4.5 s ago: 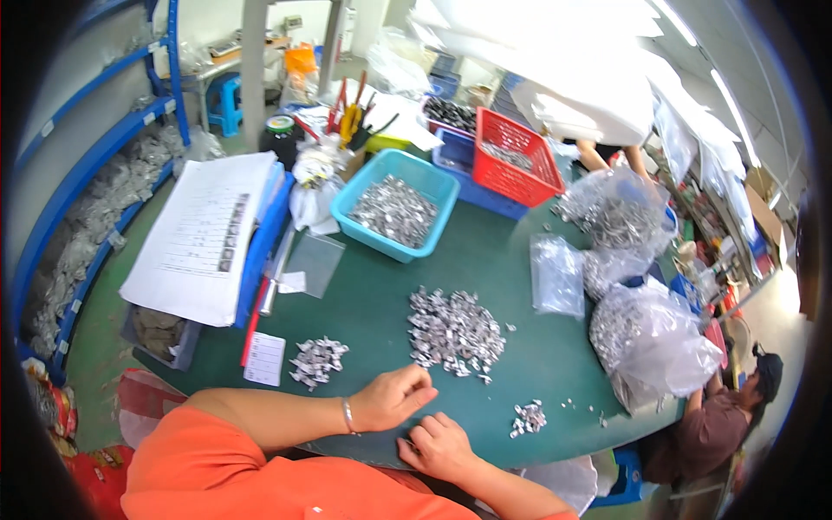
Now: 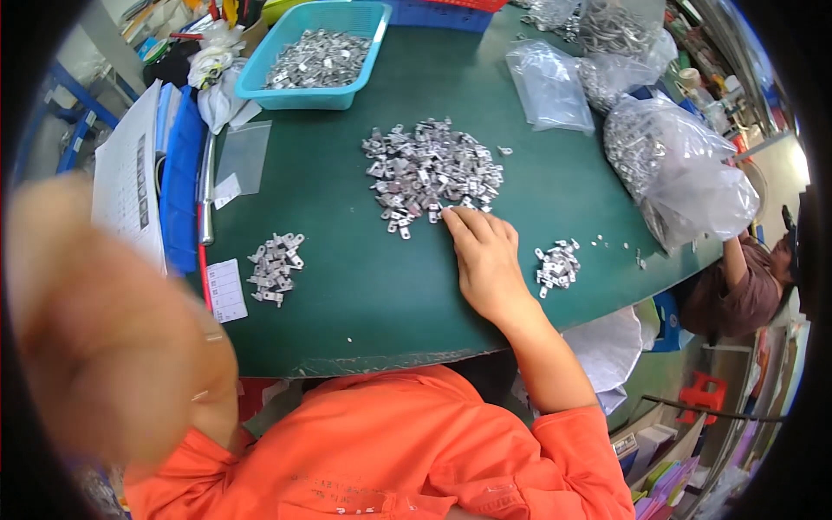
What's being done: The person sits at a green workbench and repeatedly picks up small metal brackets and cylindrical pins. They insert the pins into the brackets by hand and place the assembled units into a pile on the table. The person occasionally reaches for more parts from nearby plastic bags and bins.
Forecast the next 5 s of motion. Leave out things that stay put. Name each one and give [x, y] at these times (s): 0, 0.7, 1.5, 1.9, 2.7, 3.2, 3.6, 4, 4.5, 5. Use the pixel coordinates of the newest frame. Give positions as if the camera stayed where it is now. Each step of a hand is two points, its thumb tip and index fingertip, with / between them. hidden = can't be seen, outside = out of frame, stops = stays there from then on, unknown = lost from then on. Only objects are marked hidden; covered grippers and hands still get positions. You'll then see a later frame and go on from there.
small metal bracket: hidden [470, 225] [436, 263] [439, 272] [428, 277] [439, 300] [426, 329] [422, 332] [422, 332] [413, 328]
right hand: [465, 245]/[452, 217] [479, 236]/[479, 217] [443, 274]/[444, 258] [452, 283]/[451, 270] [437, 282]/[444, 279] [443, 303]/[454, 293] [430, 335]/[441, 325] [429, 336]/[436, 330] [430, 337]/[433, 332] [417, 336]/[418, 325]

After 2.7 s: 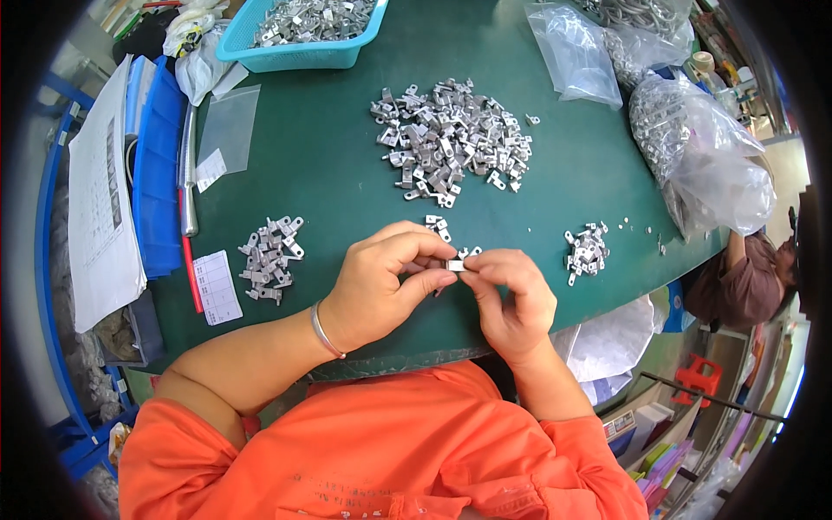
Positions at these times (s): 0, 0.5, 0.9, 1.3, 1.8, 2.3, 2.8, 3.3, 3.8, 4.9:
small metal bracket: [455, 265] [469, 293] [452, 323] [446, 328] [446, 327] [435, 321] [430, 320] [430, 322] [426, 324] [422, 322]
left hand: [443, 274]/[448, 254] [453, 298]/[460, 282] [430, 335]/[444, 309] [429, 338]/[442, 314] [427, 338]/[440, 315] [427, 328]/[432, 309] [422, 320]/[428, 308] stops
right hand: [464, 271]/[476, 269] [471, 294]/[485, 284] [454, 328]/[469, 319] [453, 329]/[463, 325] [454, 330]/[460, 327] [438, 329]/[442, 318] [431, 328]/[436, 315] stops

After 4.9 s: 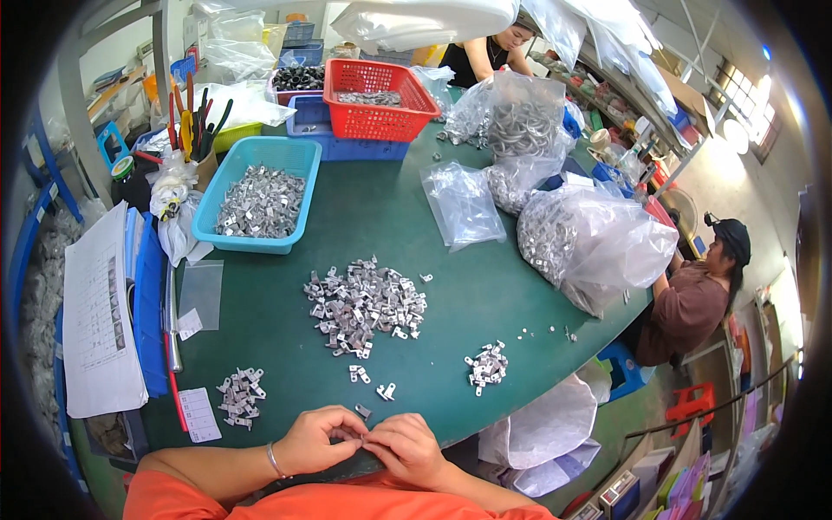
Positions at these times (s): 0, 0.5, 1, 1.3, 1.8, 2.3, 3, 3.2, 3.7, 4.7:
small metal bracket: [361, 439] [369, 437] [376, 433] [377, 432] [378, 434] [358, 435] [363, 440] stops
small metal bracket: [363, 411] [363, 411] [363, 411] [363, 411] [363, 411] [364, 408] [371, 426] [363, 426] [365, 429] hidden
small metal bracket: [390, 390] [390, 390] [390, 390] [390, 390] [390, 390] [390, 390] [390, 390] [390, 390] [390, 390] [374, 425]
left hand: [360, 440]/[365, 432] [360, 434]/[365, 432] [359, 425]/[368, 420] [362, 425]/[371, 422] [364, 440]/[370, 420] [358, 436]/[359, 421] [357, 431]/[361, 430] [352, 427]/[354, 425] [357, 432]/[360, 428] [364, 433]/[367, 412]
right hand: [370, 445]/[370, 435] [373, 441]/[376, 431] [380, 436]/[386, 428] [380, 437]/[388, 428] [387, 437]/[391, 434] [376, 418]/[379, 404] [380, 436]/[378, 431] [375, 431]/[379, 415] [397, 412]/[391, 405] [382, 429]/[400, 428]

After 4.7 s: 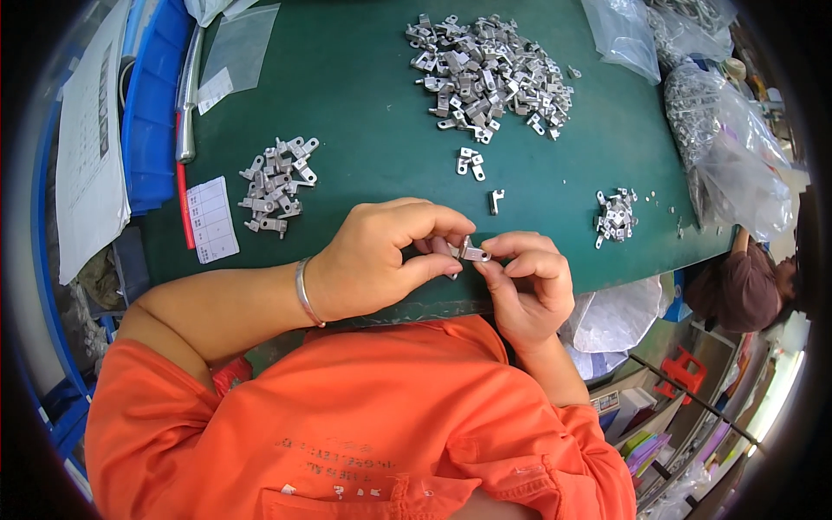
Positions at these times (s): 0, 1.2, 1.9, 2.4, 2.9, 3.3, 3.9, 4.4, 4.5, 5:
small metal bracket: [473, 252] [457, 237] [452, 229] hidden hidden hidden hidden hidden hidden hidden
small metal bracket: [495, 200] [495, 200] [498, 220] [459, 255] [464, 260] stops
small metal bracket: [477, 168] [477, 168] [477, 168] [476, 168] [477, 219] [460, 234] [476, 234] stops
small metal bracket: [463, 161] [463, 161] [463, 161] [463, 161] [463, 161] [463, 161] [501, 209] [470, 226] [401, 185] hidden
left hand: [453, 261]/[467, 229] [439, 251]/[447, 245] [450, 246]/[458, 220] [439, 258]/[444, 249] [456, 250]/[455, 213] [445, 240]/[452, 224] [440, 255]/[448, 242] [446, 220]/[447, 206] [382, 190]/[380, 178] [388, 176]/[387, 152]
right hand: [476, 259]/[508, 267] [495, 232]/[505, 222] [510, 235]/[511, 227] [490, 184]/[497, 167] [483, 226]/[502, 226] [487, 197]/[490, 187] [505, 216]/[516, 216] [499, 214]/[504, 212] [502, 168]/[506, 159] [505, 175]/[503, 160]

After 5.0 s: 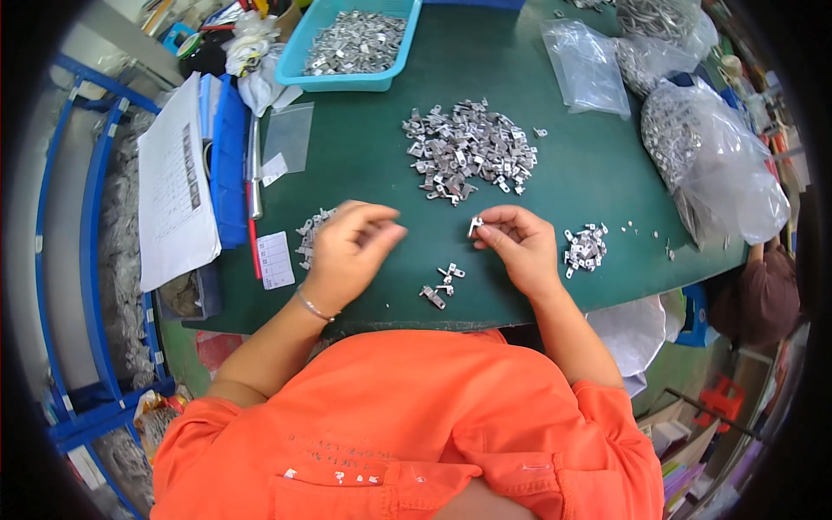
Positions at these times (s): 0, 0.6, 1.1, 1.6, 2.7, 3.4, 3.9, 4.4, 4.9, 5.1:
small metal bracket: [474, 226] [468, 248] [441, 259] hidden hidden hidden hidden hidden hidden hidden
small metal bracket: hidden [470, 193] [471, 195] [467, 230] [431, 275] hidden hidden hidden hidden hidden
small metal bracket: hidden hidden hidden hidden [455, 199] [454, 244] hidden hidden hidden hidden
small metal bracket: hidden hidden hidden hidden hidden hidden [466, 211] [466, 234] [335, 211] [330, 214]
left hand: [394, 234]/[392, 218] [459, 253]/[462, 239] [433, 276]/[434, 269] [455, 242]/[461, 229] [425, 273]/[433, 273] [434, 253]/[444, 249] [437, 241]/[442, 216] [450, 234]/[459, 236] [333, 217]/[333, 211] [315, 227]/[318, 222]
right hand: [481, 227]/[479, 215] [477, 253]/[475, 240] [481, 206]/[481, 192] [474, 245]/[478, 230] [462, 207]/[464, 197] [476, 233]/[476, 219] [471, 221]/[475, 199] [470, 244]/[469, 232] [457, 206]/[457, 197] [468, 207]/[469, 202]

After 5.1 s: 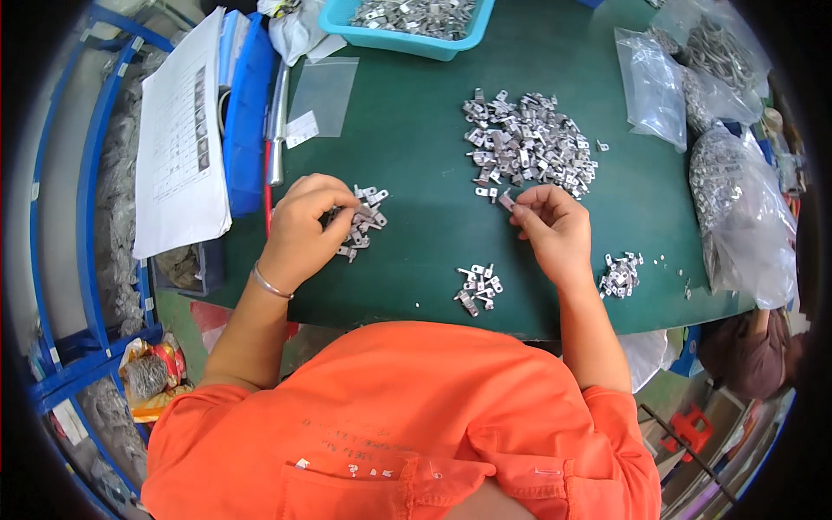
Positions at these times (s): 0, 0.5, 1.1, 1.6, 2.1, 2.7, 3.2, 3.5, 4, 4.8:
small metal bracket: [507, 201] [514, 248] hidden hidden hidden hidden hidden hidden hidden hidden
small metal bracket: [486, 192] [486, 192] [500, 214] [508, 247] [370, 200] [396, 221] stops
small metal bracket: hidden hidden hidden hidden [481, 168] [505, 235] [483, 276] hidden hidden hidden
small metal bracket: hidden hidden hidden hidden hidden hidden [496, 177] [492, 198] [499, 216] [403, 22]
left hand: [346, 205]/[350, 201] [502, 236]/[506, 233] [476, 266]/[477, 243] [500, 266]/[498, 243] [367, 206]/[363, 196] [483, 223]/[496, 220] [476, 274]/[482, 268] [469, 254]/[474, 243] [474, 233]/[482, 201] [403, 28]/[404, 14]
right hand: [517, 208]/[518, 203] [524, 251]/[531, 244] [503, 216]/[501, 200] [515, 251]/[515, 241] [497, 193]/[480, 177] [504, 242]/[526, 217] [516, 200]/[507, 185] [511, 205]/[510, 199] [510, 211]/[493, 208] [504, 232]/[488, 208]

